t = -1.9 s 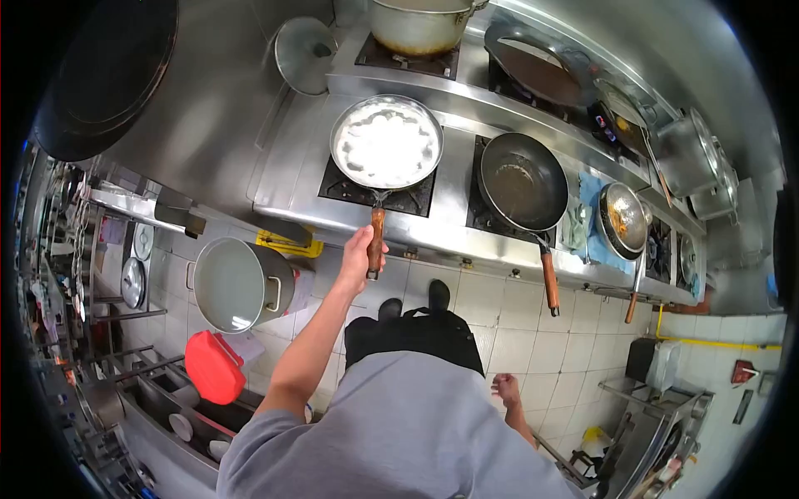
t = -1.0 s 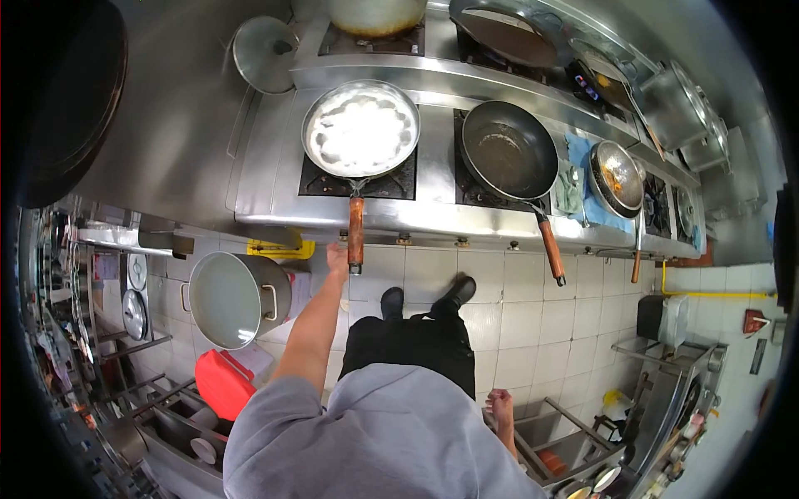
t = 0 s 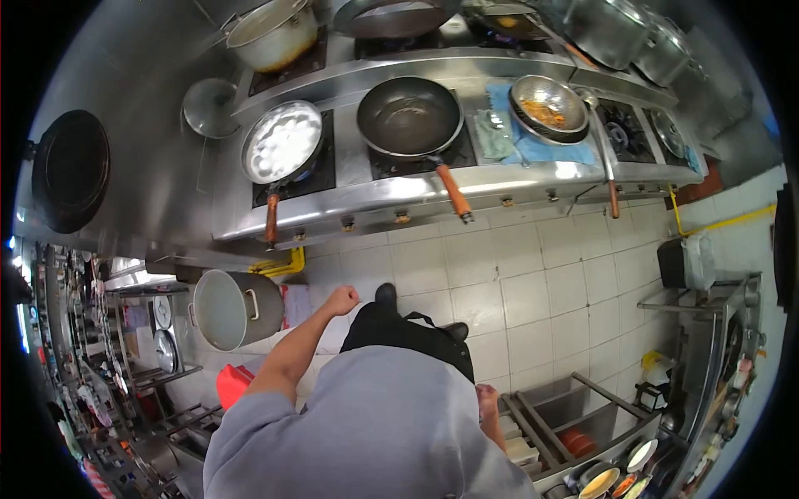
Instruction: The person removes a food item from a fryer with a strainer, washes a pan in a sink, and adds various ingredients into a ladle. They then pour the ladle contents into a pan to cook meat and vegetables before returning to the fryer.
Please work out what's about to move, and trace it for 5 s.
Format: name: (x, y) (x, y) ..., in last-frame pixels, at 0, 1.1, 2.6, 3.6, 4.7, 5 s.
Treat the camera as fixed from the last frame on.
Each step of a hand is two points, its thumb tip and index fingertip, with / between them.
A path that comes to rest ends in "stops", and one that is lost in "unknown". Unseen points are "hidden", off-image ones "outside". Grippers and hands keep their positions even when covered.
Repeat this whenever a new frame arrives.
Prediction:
mesh strainer with wooden handle: (509, 15) (509, 15) (520, 15) (532, 4) (523, 11) (526, 11)
left hand: (356, 299)/(354, 299) (443, 248)/(440, 250) (487, 300)/(490, 298) (485, 304)/(488, 302) (487, 302)/(490, 300) (522, 218)/(519, 222)
right hand: (478, 388)/(476, 385) (614, 197)/(616, 189) (587, 39)/(584, 40) (591, 47)/(585, 42) (585, 45)/(579, 43) (592, 49)/(585, 46)

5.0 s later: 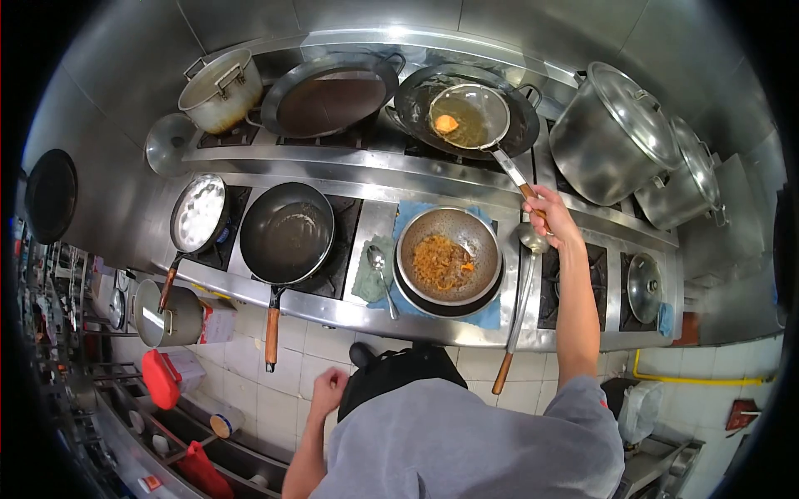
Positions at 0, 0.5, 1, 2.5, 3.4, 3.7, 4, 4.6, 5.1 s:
golden fried food piece: (446, 124) (455, 130) (454, 130) (462, 119) hidden hidden hidden hidden hidden
left hand: (345, 376)/(345, 377) (439, 128)/(436, 125) (441, 128)/(435, 123) (361, 410)/(357, 402) outside outside outside outside outside
right hand: (530, 198)/(526, 189) (539, 216)/(535, 201) (542, 218)/(536, 202) (514, 198)/(513, 173) (429, 365)/(431, 362) (432, 345)/(439, 344) (431, 343)/(436, 343) (448, 417)/(449, 419) (429, 400)/(429, 399)

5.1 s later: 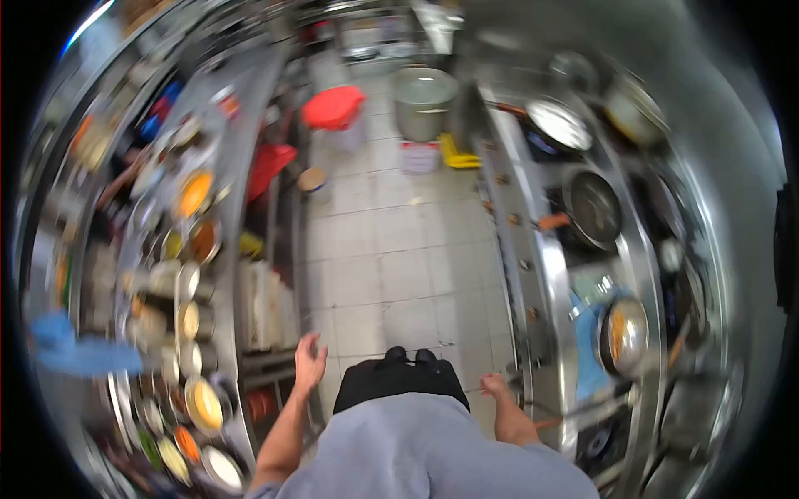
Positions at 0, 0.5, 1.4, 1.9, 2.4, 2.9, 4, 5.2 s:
long light blue towel: (77, 349) (77, 349) (77, 357) (74, 358) hidden hidden (92, 361) (92, 361)
long steel ladle with reddish wooden handle: (587, 409) (587, 409) (587, 409) (587, 409) (587, 409) (587, 409) (587, 419) outside
left hand: (323, 349)/(317, 335) (140, 369)/(133, 366) (95, 393)/(92, 376) (104, 382)/(99, 376) unknown
right hand: (481, 379)/(479, 378) (459, 324)/(458, 323) (94, 373)/(95, 369) (102, 370)/(103, 364) unknown

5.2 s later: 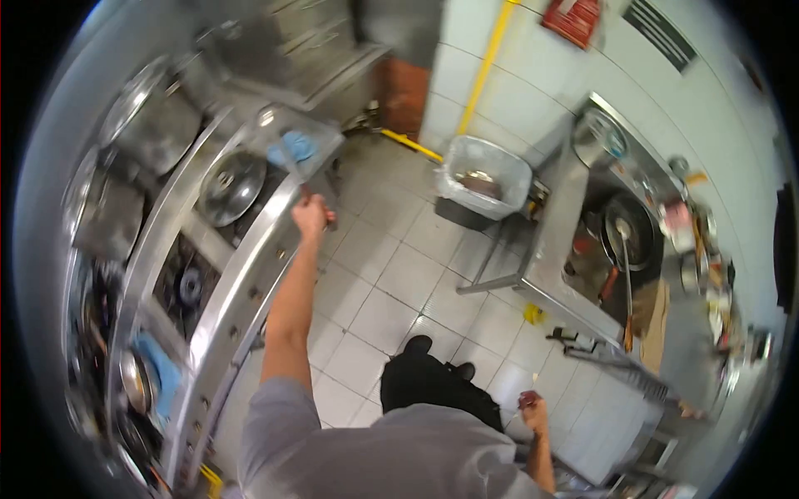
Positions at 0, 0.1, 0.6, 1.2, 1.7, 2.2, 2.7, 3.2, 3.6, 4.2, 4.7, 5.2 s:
long steel ladle with light wooden handle: (627, 274) (627, 274) (627, 274) (668, 285) (684, 306) stops
black wok with wooden handle and loop handle: (628, 233) (628, 233) (628, 233) (632, 234) (652, 245) (658, 249) (659, 241) (646, 240) (634, 232) stops
bamboo wok brush with black handle: hidden hidden (699, 259) (699, 259) (699, 259) (698, 253) (715, 276) (676, 212) (650, 260) (640, 250) (643, 247) (635, 217)
left hand: (320, 198)/(322, 203) (317, 181)/(319, 187) (392, 166)/(386, 155) (617, 289)/(612, 287) (643, 297)/(640, 291) (648, 306)/(646, 301) (639, 281)/(640, 274) (636, 292)/(633, 289) (629, 274)/(624, 289) stops
right hand: (521, 398)/(521, 396) (531, 401)/(532, 399) (613, 361)/(622, 354) (666, 331)/(671, 322) (700, 303)/(706, 298) (702, 270)/(707, 262) (708, 301)/(710, 298) (679, 232)/(681, 222) (658, 271)/(656, 263) (646, 263)/(647, 259) (650, 266)/(650, 260) (638, 236)/(633, 230)

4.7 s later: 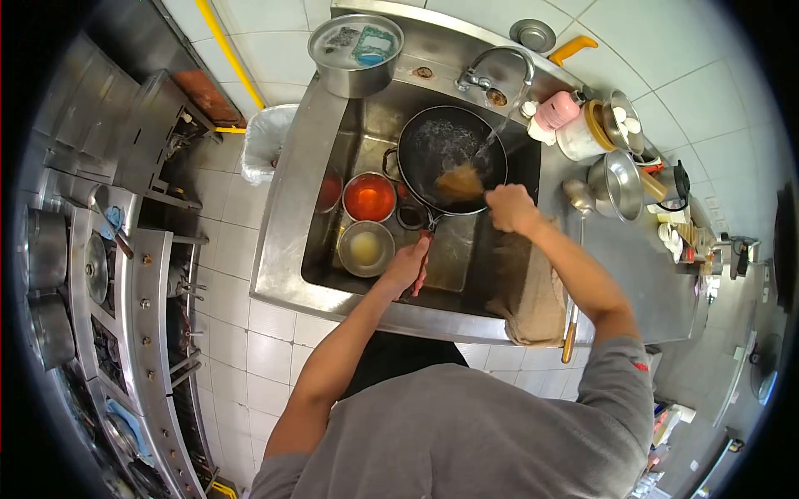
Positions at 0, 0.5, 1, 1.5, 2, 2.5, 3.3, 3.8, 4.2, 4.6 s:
bamboo wok brush with black handle: (467, 185) (434, 142) (470, 190) (457, 131) (449, 181) (465, 148) (436, 192) (446, 135) (438, 158) (424, 140)
right hand: (492, 209)/(491, 199) (441, 174)/(441, 162) (493, 200)/(487, 186) (488, 176)/(481, 156) (470, 202)/(470, 186) (478, 188)/(478, 174) (452, 214)/(452, 209) (461, 176)/(461, 159) (466, 196)/(465, 187) (448, 157)/(450, 153)

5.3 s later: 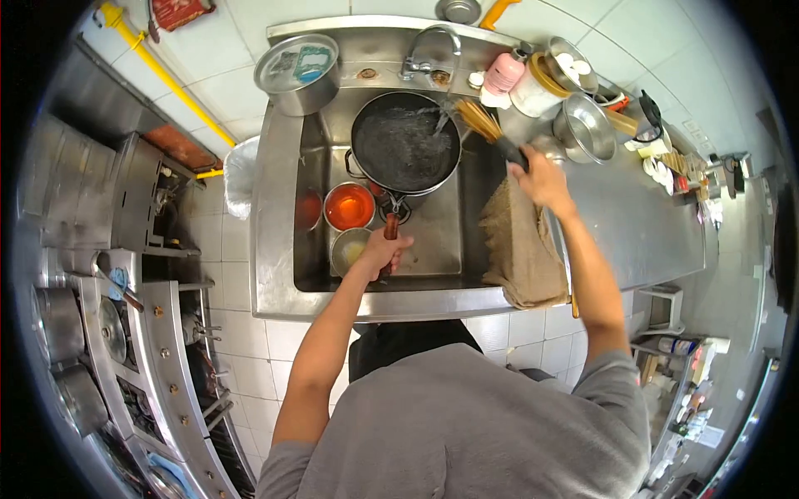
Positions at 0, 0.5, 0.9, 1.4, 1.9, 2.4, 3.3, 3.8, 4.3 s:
black wok with wooden handle and loop handle: (406, 142) (437, 147) (439, 147) (412, 143) (398, 138) stops
bamboo wok brush with black handle: (492, 132) (527, 246) (518, 257) (434, 168) (414, 135) (406, 128) (367, 128) (372, 162) (437, 109)
left hand: (404, 232)/(396, 242) (381, 259)/(376, 250) (340, 250)/(342, 234) (374, 246)/(369, 241) (386, 245)/(380, 239) stops
right hand: (515, 167)/(522, 151) (529, 291)/(539, 273) (523, 304)/(539, 290) (458, 214)/(464, 187) (423, 183)/(422, 168) (424, 161)/(425, 148) (381, 170)/(385, 152) (403, 185)/(401, 161) (455, 142)/(454, 127)

